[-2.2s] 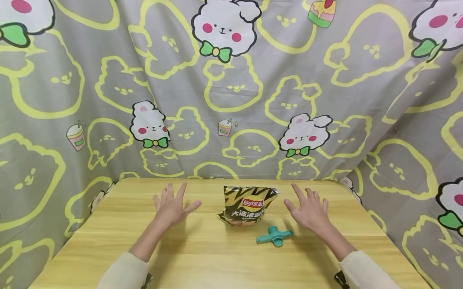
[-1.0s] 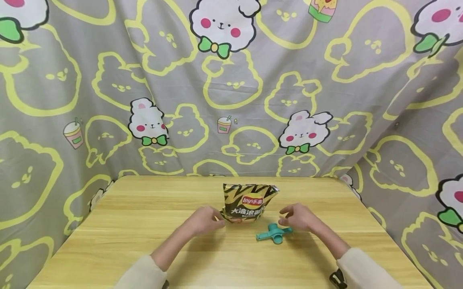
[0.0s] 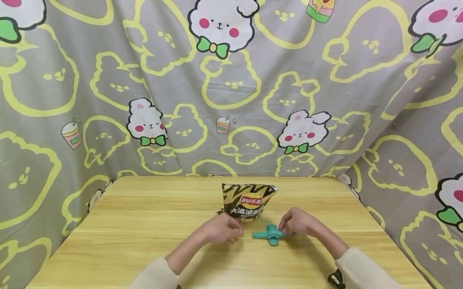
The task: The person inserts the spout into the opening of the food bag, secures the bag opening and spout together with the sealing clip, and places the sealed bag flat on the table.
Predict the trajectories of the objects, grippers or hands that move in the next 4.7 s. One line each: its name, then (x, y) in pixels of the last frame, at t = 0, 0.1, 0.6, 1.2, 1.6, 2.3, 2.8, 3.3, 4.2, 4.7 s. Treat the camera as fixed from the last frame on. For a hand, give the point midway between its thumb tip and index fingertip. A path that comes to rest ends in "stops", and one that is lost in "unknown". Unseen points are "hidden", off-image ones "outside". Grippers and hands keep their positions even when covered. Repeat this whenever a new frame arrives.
teal capped spout: (273, 235) (271, 235) (259, 232) (252, 230) (256, 230) (260, 229) (261, 230) (261, 229) (260, 225) (260, 224)
teal sealing clip: (271, 234) (269, 235) (259, 232) (252, 230) (258, 230) (260, 233) (261, 234) (260, 234) stops
right hand: (285, 235) (284, 235) (271, 233) (263, 230) (257, 223) (260, 228) (261, 231) (261, 231) (259, 226) (259, 226)

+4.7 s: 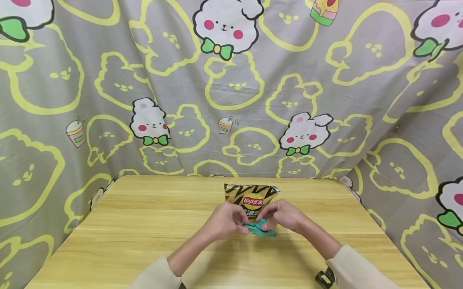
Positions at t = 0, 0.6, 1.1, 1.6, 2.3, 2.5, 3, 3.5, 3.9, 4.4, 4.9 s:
teal capped spout: (261, 225) (261, 225) (260, 224) (275, 219) (286, 227) (286, 228) (286, 228) (284, 227) stops
teal sealing clip: (260, 231) (259, 231) (258, 232) (254, 230) (253, 229) (253, 229) (252, 234) (253, 239) stops
left hand: (248, 231) (249, 233) (249, 233) (244, 233) (244, 230) (245, 229) (244, 232) (240, 241) (238, 244) (239, 239) (249, 219)
right hand: (260, 227) (261, 226) (259, 225) (275, 216) (287, 223) (285, 223) (285, 222) (284, 220) (284, 219) stops

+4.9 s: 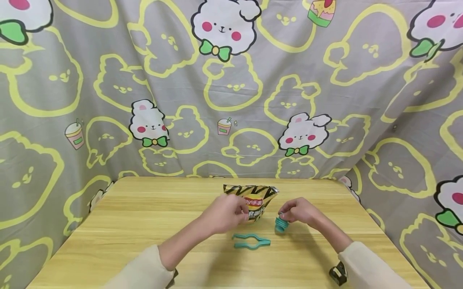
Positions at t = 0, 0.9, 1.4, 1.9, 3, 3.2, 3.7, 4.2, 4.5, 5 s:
teal capped spout: (281, 225) (279, 219) (283, 211) (289, 189) (277, 186) stops
left hand: (249, 220) (261, 189) stops
right hand: (282, 218) (280, 215) (283, 206) (289, 185) (278, 182) (279, 183) stops

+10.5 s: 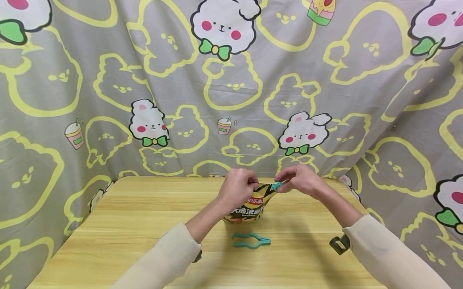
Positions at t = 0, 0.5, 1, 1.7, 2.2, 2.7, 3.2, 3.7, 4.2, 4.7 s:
teal sealing clip: (252, 241) (252, 241) (252, 241) (252, 241) (252, 240) (251, 241) (252, 242) (262, 233) (276, 220) (288, 206)
right hand: (277, 186) (285, 188) (286, 207) (268, 233) (262, 243) (263, 249) (264, 249) (275, 240) (288, 225) (301, 214)

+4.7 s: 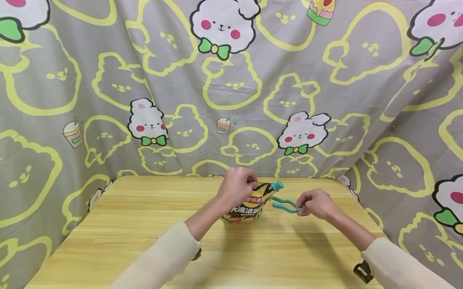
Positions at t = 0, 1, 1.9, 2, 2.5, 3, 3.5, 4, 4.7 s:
teal sealing clip: (287, 206) (287, 195) (274, 190) (273, 189) (269, 186) stops
right hand: (300, 214) (298, 203) (284, 202) (283, 201) (281, 198) (281, 197) stops

